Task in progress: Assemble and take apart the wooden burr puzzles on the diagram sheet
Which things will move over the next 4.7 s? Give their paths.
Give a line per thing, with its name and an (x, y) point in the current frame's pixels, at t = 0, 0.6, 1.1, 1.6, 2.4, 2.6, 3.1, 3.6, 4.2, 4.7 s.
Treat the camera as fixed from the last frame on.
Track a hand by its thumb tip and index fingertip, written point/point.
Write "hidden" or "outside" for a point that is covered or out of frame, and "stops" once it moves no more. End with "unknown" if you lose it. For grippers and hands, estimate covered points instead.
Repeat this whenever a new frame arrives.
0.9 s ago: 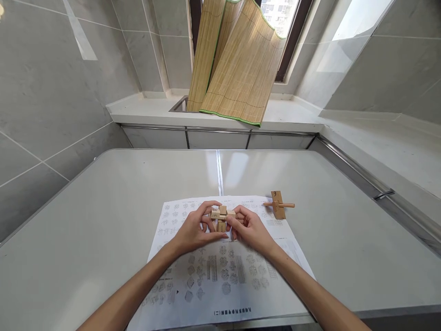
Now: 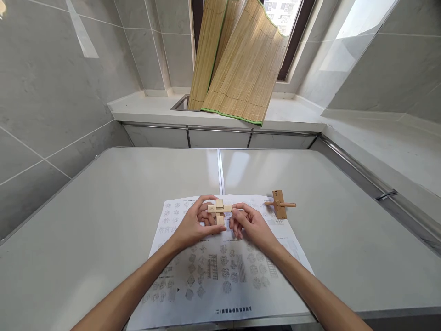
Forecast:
wooden cross burr puzzle: (220, 210) (212, 201) (212, 206) (216, 207) (220, 212) (220, 215) (221, 217) (223, 216) (253, 195) (256, 195)
notched wooden puzzle piece: hidden (217, 227) (228, 218) (238, 207) (231, 215) (229, 217) (226, 216) (225, 215) hidden hidden
left hand: (226, 230)/(217, 203) (220, 213)/(209, 197) (213, 207)/(212, 204) (220, 214)/(213, 204) (229, 230)/(219, 207) (230, 235)/(221, 210) (231, 236)/(222, 210) (228, 232)/(224, 205) (223, 217)/(220, 203) (220, 211)/(219, 209)
right hand: (232, 209)/(230, 214) (221, 239)/(212, 226) (228, 221)/(225, 216) (234, 210)/(237, 203) (228, 220)/(227, 212) (227, 222)/(226, 214) (231, 218)/(228, 214) (231, 215)/(236, 229) (253, 197)/(254, 199) (247, 200)/(244, 204)

